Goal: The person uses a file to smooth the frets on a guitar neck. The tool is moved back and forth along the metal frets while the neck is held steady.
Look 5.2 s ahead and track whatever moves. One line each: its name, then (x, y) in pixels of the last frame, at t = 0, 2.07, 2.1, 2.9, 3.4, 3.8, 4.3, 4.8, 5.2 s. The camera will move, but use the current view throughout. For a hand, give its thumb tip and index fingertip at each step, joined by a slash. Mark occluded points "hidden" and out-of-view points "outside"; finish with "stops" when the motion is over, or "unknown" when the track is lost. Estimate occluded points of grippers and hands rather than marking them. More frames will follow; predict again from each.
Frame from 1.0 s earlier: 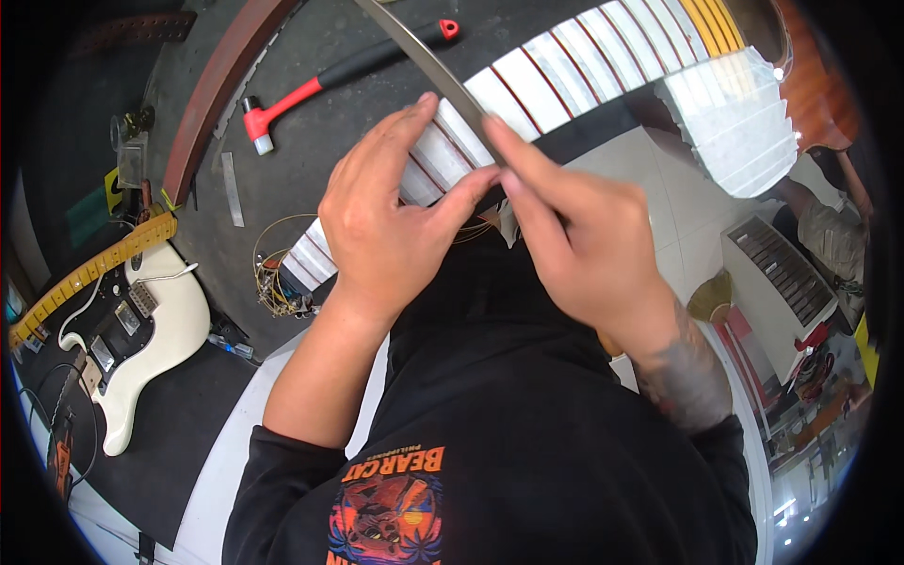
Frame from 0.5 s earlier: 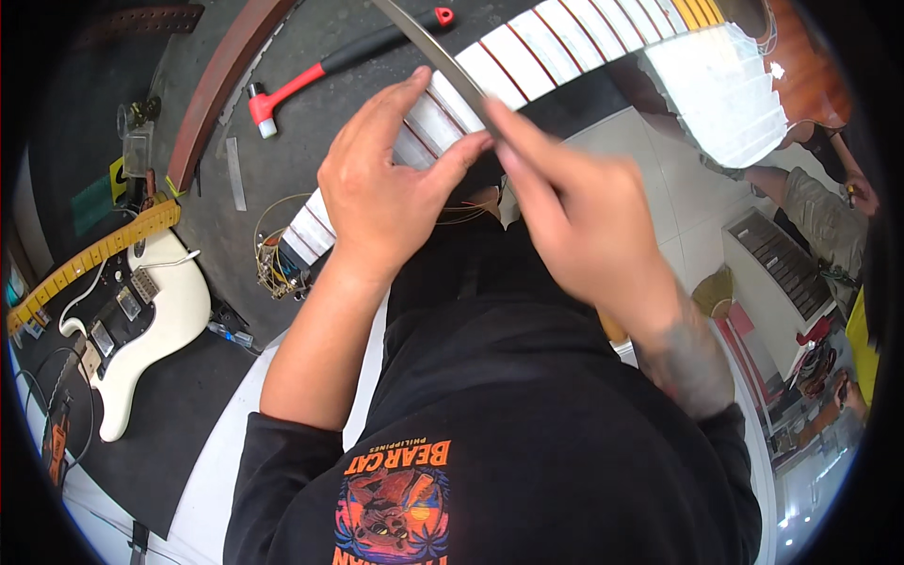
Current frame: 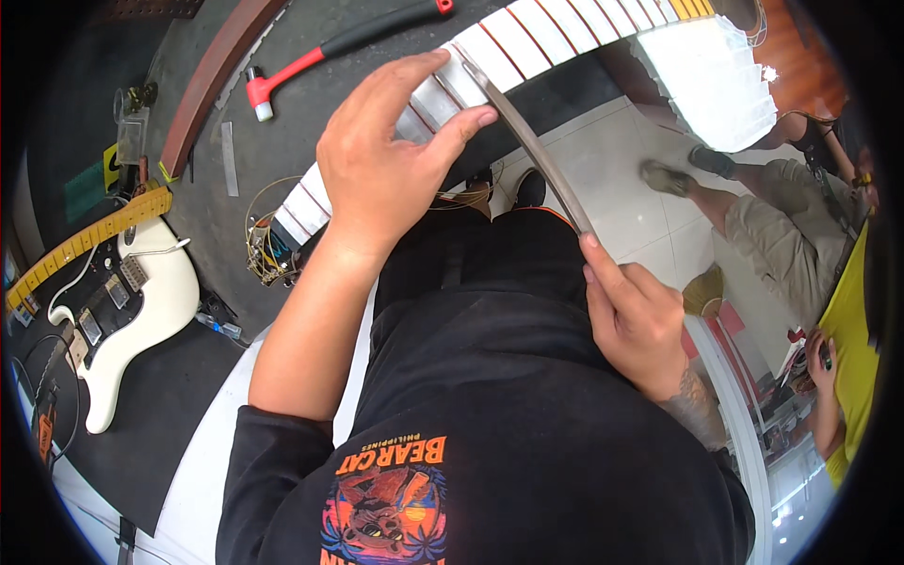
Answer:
long metal file: (544, 164) (463, 34) (469, 33) (550, 168) (456, 36) (471, 45) (479, 57) (479, 71) (570, 118)
left hand: (481, 114)/(436, 54) (476, 106)/(443, 57) (479, 107)/(444, 59) (477, 98)/(431, 54) (477, 94)/(447, 55) (477, 94)/(447, 55) (474, 100)/(445, 57) (480, 105)/(452, 63) (483, 107)/(428, 41)
right hand: (597, 272)/(586, 233) (525, 136)/(493, 74) (529, 134)/(498, 72) (588, 273)/(582, 234) (524, 150)/(497, 83) (535, 162)/(507, 103) (542, 184)/(518, 122) (544, 187)/(518, 129) (609, 235)/(598, 187)

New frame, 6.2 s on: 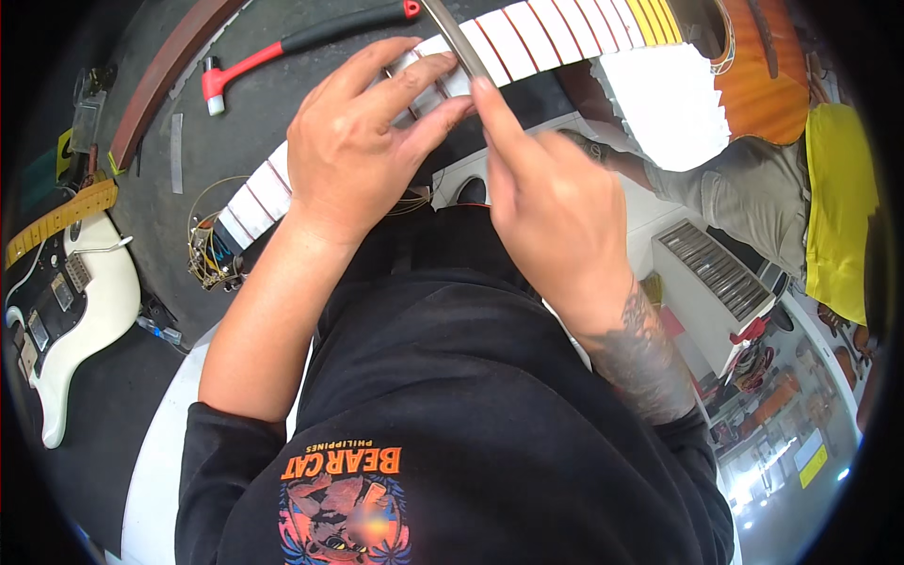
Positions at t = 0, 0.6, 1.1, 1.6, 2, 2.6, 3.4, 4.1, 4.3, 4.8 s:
long metal file: (459, 44) (488, 91) (469, 59) (457, 27) (549, 152) (552, 163) (513, 67) (562, 141) (571, 148) (568, 147)
left hand: (458, 105)/(442, 59) (456, 105)/(447, 58) (460, 107)/(447, 58) (461, 108)/(446, 59) (465, 100)/(443, 47) (471, 101)/(444, 51) (467, 103)/(437, 63) (464, 106)/(436, 65) (469, 107)/(438, 66) (483, 105)/(449, 49)
right hand: (507, 168)/(480, 95) (529, 211)/(513, 152) (520, 190)/(497, 125) (508, 130)/(488, 66) (570, 259)/(568, 214) (567, 271)/(562, 231) (547, 186)/(530, 137) (573, 259)/(568, 221) (575, 263)/(572, 225) (574, 258)/(569, 215)

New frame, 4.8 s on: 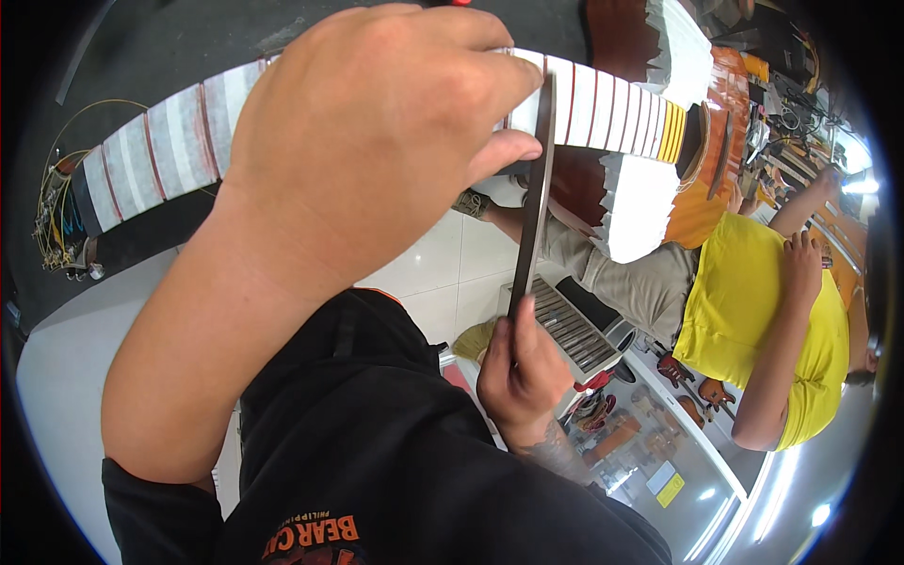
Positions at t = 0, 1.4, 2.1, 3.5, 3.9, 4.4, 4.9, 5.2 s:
long metal file: (535, 209) (542, 116) (547, 60) (534, 58) (531, 146) (523, 197) (518, 191) (536, 54)
left hand: (516, 144)/(530, 69) (518, 143)/(522, 75) (510, 134)/(522, 63) (495, 129)/(518, 58) (505, 132)/(534, 63) (488, 132)/(514, 63) stops
right hand: (503, 319)/(523, 280) (515, 257)/(536, 202) (524, 190)/(551, 124) (514, 186)/(542, 118) (500, 275)/(530, 224) (490, 307)/(515, 268) (494, 308)/(516, 266) (518, 196)/(538, 132)

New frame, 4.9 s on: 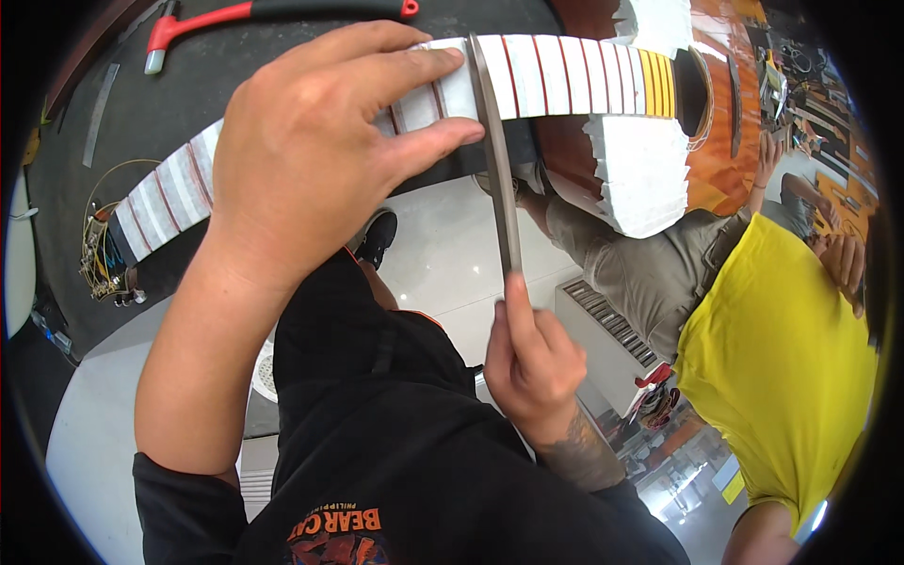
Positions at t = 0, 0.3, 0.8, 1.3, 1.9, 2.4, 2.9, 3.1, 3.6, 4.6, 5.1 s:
long metal file: (500, 181) (466, 44) (499, 206) (462, 43) (461, 230) (461, 255) (430, 77) (452, 196) (453, 138) (448, 78) (491, 171)
left hand: (441, 128)/(437, 55) (436, 126)/(435, 56) (440, 125)/(436, 53) (427, 124)/(435, 55) (415, 140)/(424, 74) (412, 158)/(423, 76) (409, 156)/(418, 71) (408, 156)/(419, 71) (415, 144)/(414, 68) (417, 141)/(419, 66) (434, 133)/(437, 61)
right hand: (500, 302)/(505, 256) (491, 184)/(487, 117) (504, 327)/(517, 289) (478, 186)/(476, 110) (493, 356)/(500, 309) (494, 368)/(503, 326) (461, 209)/(461, 133) (481, 317)/(493, 261) (470, 256)/(483, 190) (465, 206)/(474, 135) (500, 304)/(508, 248)

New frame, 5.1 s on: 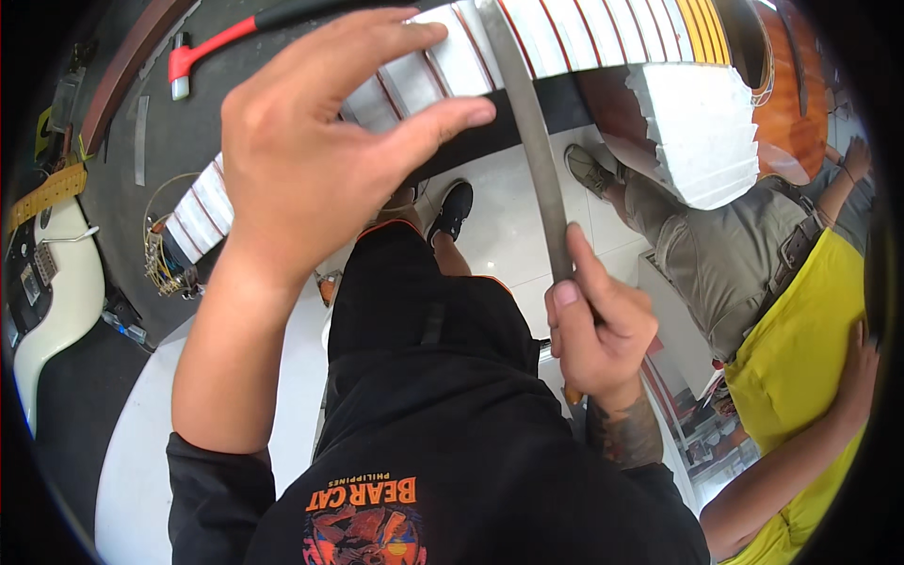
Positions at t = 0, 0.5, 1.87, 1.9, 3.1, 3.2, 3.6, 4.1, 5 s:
long metal file: (535, 138) (520, 157) (450, 17) (447, 17) (519, 169) (519, 173) (462, 48) (467, 14) (539, 120)
left hand: (455, 108)/(434, 33) (452, 106)/(426, 35) (437, 103)/(416, 34) (435, 102)/(415, 33) (438, 106)/(422, 33) (452, 106)/(424, 31) (433, 101)/(417, 31) (441, 94)/(432, 23) (441, 104)/(426, 32)
right hand: (554, 283)/(560, 222) (540, 293)/(546, 241) (501, 172)/(493, 82) (495, 160)/(486, 69) (540, 307)/(549, 258) (538, 304)/(547, 257) (496, 161)/(487, 80) (498, 120)/(487, 45) (574, 261)/(571, 185)

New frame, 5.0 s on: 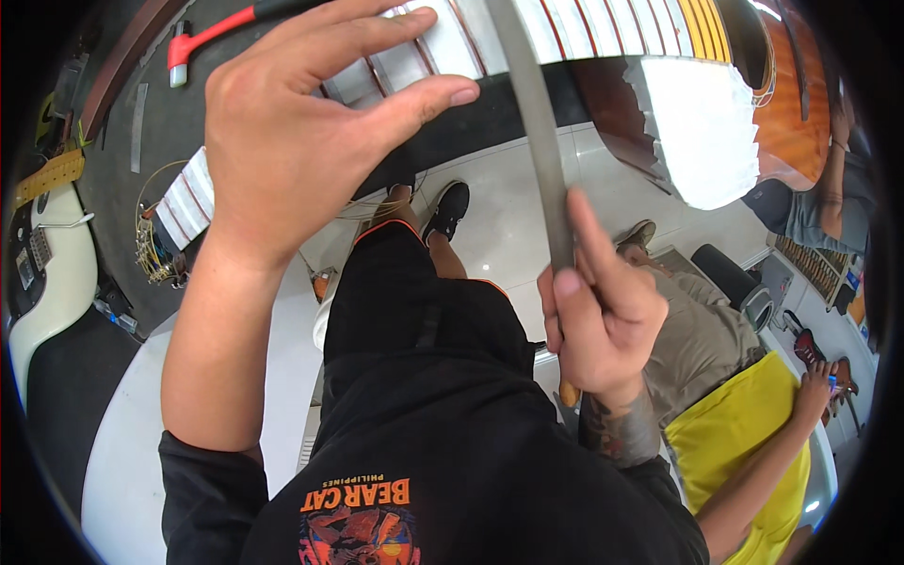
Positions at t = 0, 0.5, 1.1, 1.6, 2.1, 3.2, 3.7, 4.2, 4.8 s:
long metal file: (537, 113) (509, 179) (449, 25) (475, 87) (496, 175) (515, 203) (477, 83) (507, 172) (503, 158)
left hand: (435, 94)/(423, 19) (433, 94)/(417, 17) (431, 91)/(417, 17) (436, 106)/(418, 24) (441, 113)/(419, 27) (429, 95)/(402, 18) (447, 102)/(420, 27) (442, 104)/(420, 31) (443, 96)/(420, 23)
right hand: (569, 260)/(568, 181) (528, 328)/(534, 285) (493, 158)/(486, 74) (513, 226)/(506, 156) (524, 315)/(529, 265) (535, 336)/(544, 298) (509, 221)/(511, 149) (525, 298)/(534, 250) (527, 291)/(536, 240)

